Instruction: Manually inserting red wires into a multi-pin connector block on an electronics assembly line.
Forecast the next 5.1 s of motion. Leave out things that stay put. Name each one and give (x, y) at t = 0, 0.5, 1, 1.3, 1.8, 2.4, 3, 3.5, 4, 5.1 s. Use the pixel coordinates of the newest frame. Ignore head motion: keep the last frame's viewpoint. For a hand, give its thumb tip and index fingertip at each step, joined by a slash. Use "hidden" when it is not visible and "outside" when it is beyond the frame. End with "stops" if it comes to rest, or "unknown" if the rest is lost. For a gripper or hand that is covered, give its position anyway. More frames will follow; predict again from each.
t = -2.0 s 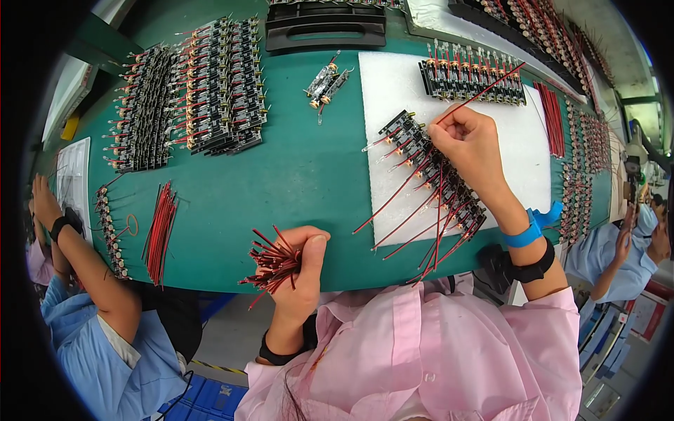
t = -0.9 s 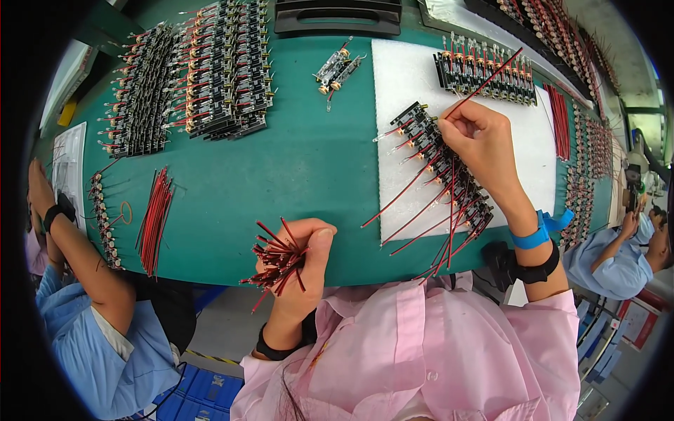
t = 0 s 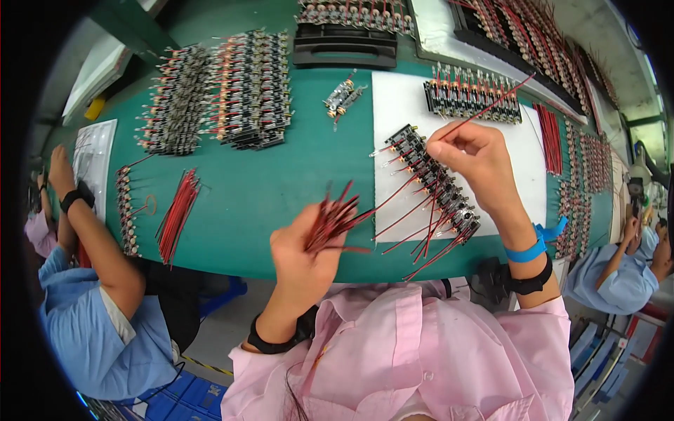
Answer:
bundle of red wires: (331, 223) (369, 176) (370, 195) (375, 202) (384, 210) (386, 204) (389, 211) (401, 226) (284, 229) hidden
single red wire: (487, 108) (476, 138) (470, 130) (472, 133) (464, 129) (444, 119) (441, 121) (446, 130) (490, 107) (474, 109)
left hand: (340, 218)/(341, 209) (392, 198)/(391, 187) (385, 213)/(384, 208) (382, 210)/(382, 207) (384, 215)/(382, 207) (370, 224)/(374, 205) (369, 226)/(373, 207) (370, 236)/(380, 217) (327, 217)/(329, 221) unknown
right hand: (432, 148)/(431, 148) (410, 188)/(409, 183) (406, 197)/(409, 197) (405, 202)/(403, 196) (400, 204)/(403, 203) (404, 206)/(395, 195) (401, 210)/(394, 196) (407, 225)/(400, 210) (446, 157)/(445, 154) (433, 145)/(436, 148)

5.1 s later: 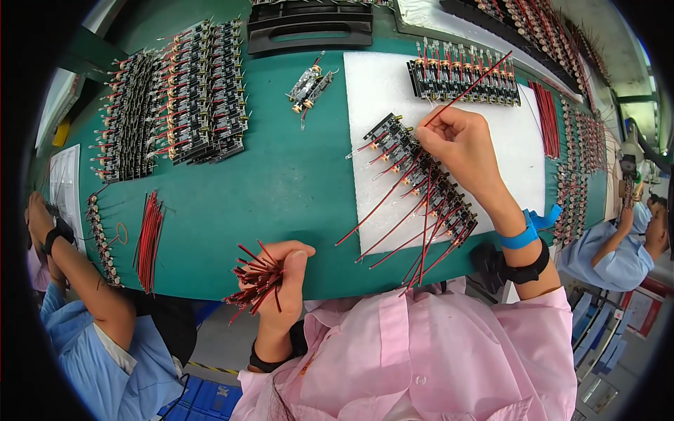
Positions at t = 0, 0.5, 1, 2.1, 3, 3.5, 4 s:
bundle of red wires: hidden (260, 279) (260, 281) hidden (191, 210) (253, 183) (206, 191)
single red wire: (468, 89) (471, 91) (470, 89) (466, 91) (394, 97) (269, 128) (275, 79)
right hand: (421, 132)/(424, 135) (423, 131)/(426, 134) (425, 131)/(427, 134) (424, 132)/(427, 130) (451, 148)/(446, 142) (360, 190)/(381, 179) (343, 191)/(362, 202)

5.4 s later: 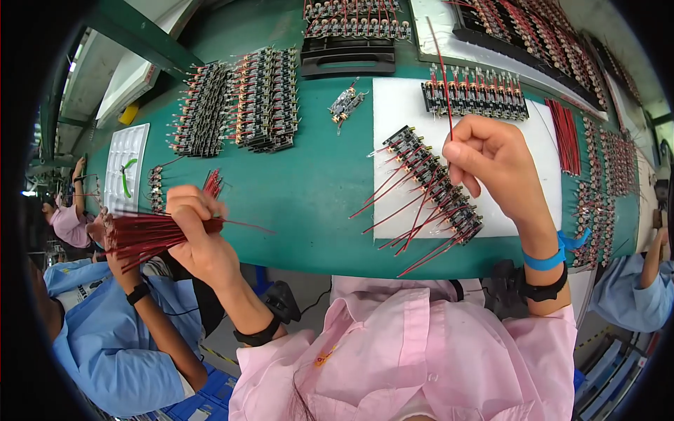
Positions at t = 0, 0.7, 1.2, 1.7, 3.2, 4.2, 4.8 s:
bundle of red wires: (163, 230) (253, 194) (357, 162) (358, 170) (335, 207) (346, 169) (375, 115)
single red wire: (444, 80) (452, 83) (407, 78) (397, 82) hidden (507, 134) (541, 202)
left hand: (181, 200)/(207, 212) (295, 180)/(300, 194) (369, 172)/(373, 155) (365, 186)/(371, 171) (329, 215)/(334, 199) (343, 175)/(343, 169) (374, 148)/(357, 153)
right hand: (447, 152)/(456, 160) (425, 141)/(427, 146) (384, 158)/(389, 159) (385, 174)/(385, 171) (443, 140)/(443, 140) (465, 175)/(463, 170) (501, 221)/(500, 216)

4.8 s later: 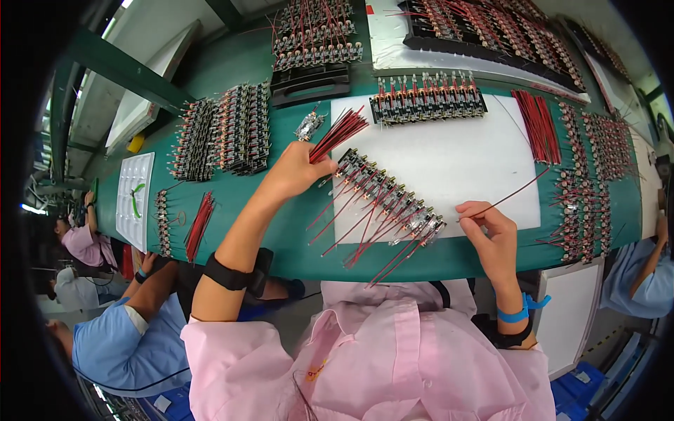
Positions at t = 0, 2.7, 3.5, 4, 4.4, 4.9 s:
bundle of red wires: (335, 135) (265, 265) (268, 265) (275, 266) stops
single red wire: (508, 196) (392, 120) stops
left hand: (336, 164)/(324, 170) (295, 232)/(302, 235) stops
right hand: (466, 220)/(464, 216) (368, 165)/(373, 164) (370, 165)/(373, 163) stops

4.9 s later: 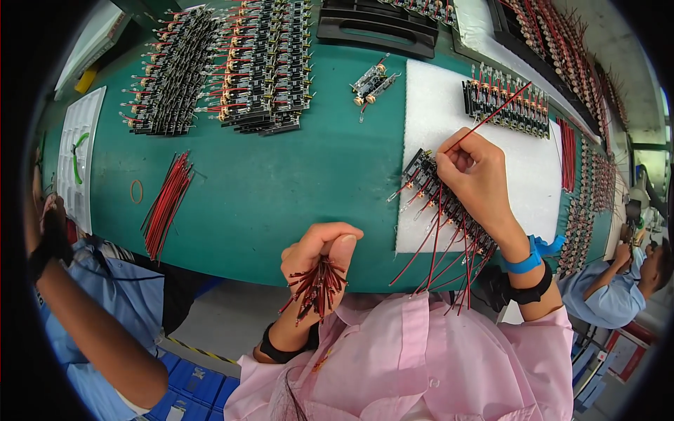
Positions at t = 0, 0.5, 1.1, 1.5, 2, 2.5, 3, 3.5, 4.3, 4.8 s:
bundle of red wires: (317, 285) (320, 286) (324, 282) (326, 281) (308, 287) (291, 283) (281, 280) stops
single red wire: (488, 118) (484, 117) (483, 112) (486, 114) (478, 104) (460, 96) (459, 99) (456, 96) (447, 91) (440, 89)
left hand: (349, 233)/(353, 233) (351, 235)/(354, 234) (352, 236)/(355, 235) (352, 236)/(355, 235) (350, 237)/(352, 235) (341, 233)/(344, 233) (336, 231)/(337, 232) stops
right hand: (443, 155)/(445, 158) (445, 159)/(448, 159) (445, 156)/(447, 157) (445, 158)/(447, 157) (443, 156)/(446, 157) (441, 151)/(445, 153) (440, 153)/(442, 155) (442, 149)/(443, 155) (439, 151)/(443, 157) (435, 146)/(441, 144)

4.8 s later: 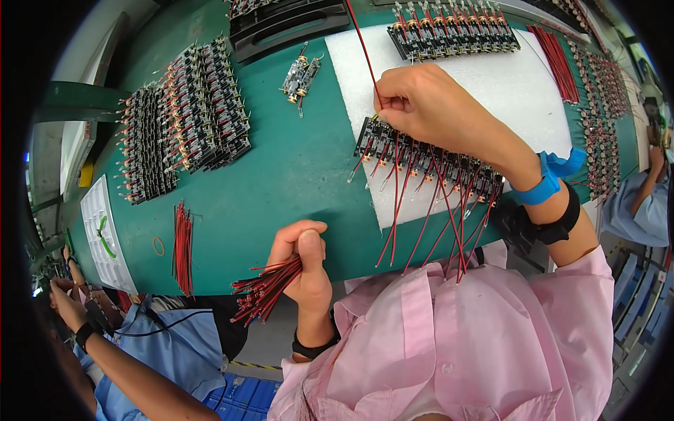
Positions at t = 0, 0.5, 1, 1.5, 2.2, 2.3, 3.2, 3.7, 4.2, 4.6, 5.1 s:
bundle of red wires: (270, 285) (271, 287) (272, 289) (273, 291) (280, 276) (281, 265) (352, 224) (160, 201) (225, 192) (259, 195) (267, 199)
single red wire: (364, 51) (361, 55) (362, 64) (357, 70) (406, 40) (393, 53) hidden hidden (277, 93) (295, 57) (307, 59)
black circuit board strip with red wires: (430, 160) (430, 160) (430, 160) (430, 160) (431, 160) (428, 156) (448, 180) stops
right hand: (386, 108)/(392, 103) (386, 112)/(394, 106) (385, 114)/(393, 107) (388, 115)/(394, 108) (391, 110)/(398, 104) (391, 106)/(399, 102) (467, 232)/(471, 228) (460, 159)/(468, 168) (357, 191)/(356, 193) (357, 172)/(354, 173) (358, 178)/(360, 175)

